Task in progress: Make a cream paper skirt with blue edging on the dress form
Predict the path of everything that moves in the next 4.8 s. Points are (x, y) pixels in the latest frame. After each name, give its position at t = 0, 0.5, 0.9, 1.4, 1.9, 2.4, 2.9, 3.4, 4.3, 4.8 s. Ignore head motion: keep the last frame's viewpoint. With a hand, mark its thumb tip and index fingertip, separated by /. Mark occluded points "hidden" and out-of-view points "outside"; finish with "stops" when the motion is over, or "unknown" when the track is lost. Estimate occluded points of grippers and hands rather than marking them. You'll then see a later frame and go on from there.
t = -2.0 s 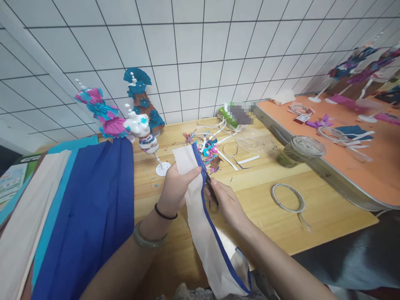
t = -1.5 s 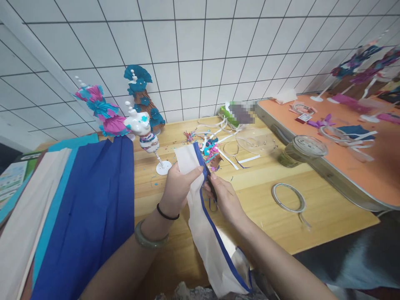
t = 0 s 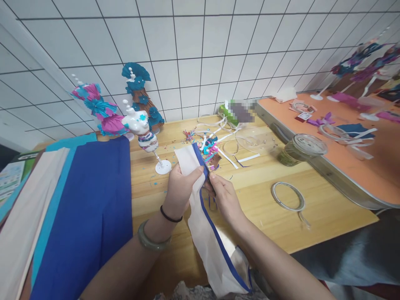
black and yellow thread snips: (209, 180) (209, 181) (208, 180) (206, 178) (206, 177) (207, 177) (207, 177) (207, 177) (208, 175) (210, 171)
left hand: (206, 167)/(200, 160) (204, 163)/(201, 158) (202, 161)/(199, 155) (200, 161)/(197, 153) (202, 162)/(200, 156) (203, 162)/(200, 155) (204, 163)/(201, 157) (204, 162)/(200, 156) (205, 163)/(202, 156) (209, 166)/(206, 157)

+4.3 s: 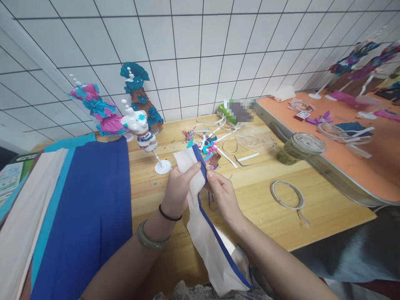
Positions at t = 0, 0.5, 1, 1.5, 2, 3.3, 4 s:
black and yellow thread snips: (208, 174) (209, 170) (209, 171) (209, 170) (211, 171) (217, 183) (224, 164)
left hand: (205, 163)/(202, 156) (208, 165)/(206, 156) (209, 165)/(206, 158) (209, 166)/(207, 159) (206, 164)/(204, 157) (192, 155)/(193, 155) (203, 162)/(200, 169)
right hand: (208, 172)/(212, 187) (210, 168)/(213, 184) (210, 168)/(214, 185) (211, 168)/(214, 185) (201, 174)/(197, 170) (211, 191)/(206, 189) (207, 172)/(214, 173)

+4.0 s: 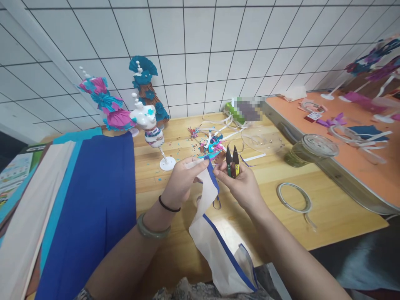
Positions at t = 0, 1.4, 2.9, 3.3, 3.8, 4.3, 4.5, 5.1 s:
black and yellow thread snips: (233, 163) (235, 157) (236, 163) (236, 163) (234, 165) (233, 168) (234, 168) (230, 170)
left hand: (211, 160)/(207, 167) (216, 167)/(212, 170) (214, 163)/(207, 169) (213, 161)/(207, 166) (210, 160)/(204, 164) (207, 156)/(204, 165) (215, 167)/(207, 165) (208, 159)/(200, 165)
right hand: (214, 171)/(221, 171) (218, 162)/(222, 162) (216, 172)/(223, 169) (218, 171)/(224, 171) (213, 174)/(222, 173) (214, 176)/(222, 176) (214, 176)/(221, 175) (211, 181)/(219, 178)

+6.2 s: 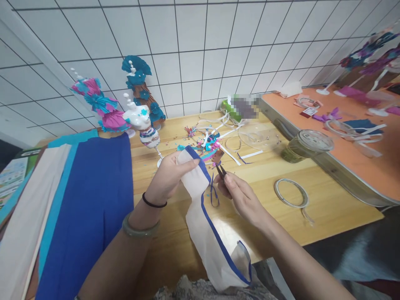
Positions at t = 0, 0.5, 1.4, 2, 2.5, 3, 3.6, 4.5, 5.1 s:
cream paper strip with blue edging: (199, 221) (199, 220) (200, 218) (201, 216) (200, 216) (199, 217) (198, 218) (203, 228) (200, 222)
black and yellow thread snips: (223, 176) (216, 181) (212, 177) (212, 176) (213, 175) (213, 177) (228, 177) (240, 165) (242, 146)
left hand: (203, 161)/(199, 161) (205, 166)/(203, 156) (207, 165)/(205, 152) (207, 164)/(203, 152) (206, 165)/(204, 153) (205, 164)/(202, 151) (204, 166)/(203, 151) (222, 198)/(223, 188) (213, 178)/(213, 174)
right hand: (223, 176)/(216, 185) (217, 181)/(212, 182) (212, 179)/(210, 181) (213, 176)/(210, 181) (214, 175)/(211, 182) (214, 179)/(212, 185) (227, 177)/(221, 179) (225, 173)/(220, 154) (226, 152)/(233, 133)

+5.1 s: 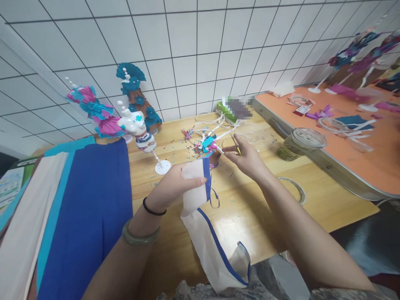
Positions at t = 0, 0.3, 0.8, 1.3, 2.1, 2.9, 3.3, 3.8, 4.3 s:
cream paper strip with blue edging: (198, 225) (196, 222) (194, 220) (195, 218) (194, 224) (191, 224) stops
black and yellow thread snips: (238, 147) (223, 163) (226, 166) (214, 186) (210, 178) (209, 173) stops
left hand: (209, 181)/(209, 176) (204, 171)/(205, 165) (199, 163)/(201, 160) (198, 162)/(195, 158) (202, 165)/(192, 149) (201, 166)/(191, 148) (200, 164)/(190, 147) stops
right hand: (222, 153)/(229, 134) (207, 172)/(208, 150) (213, 170)/(209, 164) (217, 177)/(211, 185) (212, 172)/(208, 172) (212, 171)/(208, 172) stops

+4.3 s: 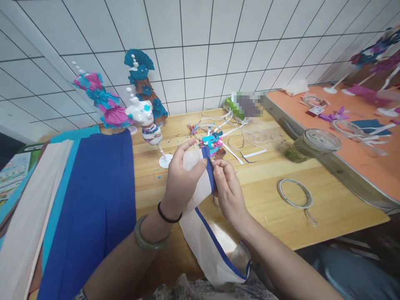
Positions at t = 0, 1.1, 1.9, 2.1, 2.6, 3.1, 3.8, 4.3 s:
black and yellow thread snips: (213, 169) (213, 168) (214, 165) (214, 165) (215, 164) (247, 150) (237, 162) (233, 164)
right hand: (216, 167)/(211, 169) (218, 167)/(211, 167) (217, 162)/(215, 167) (217, 162)/(215, 167) (217, 162)/(216, 168) (232, 150)/(238, 142) (222, 169)/(222, 152) (231, 165)/(220, 163)

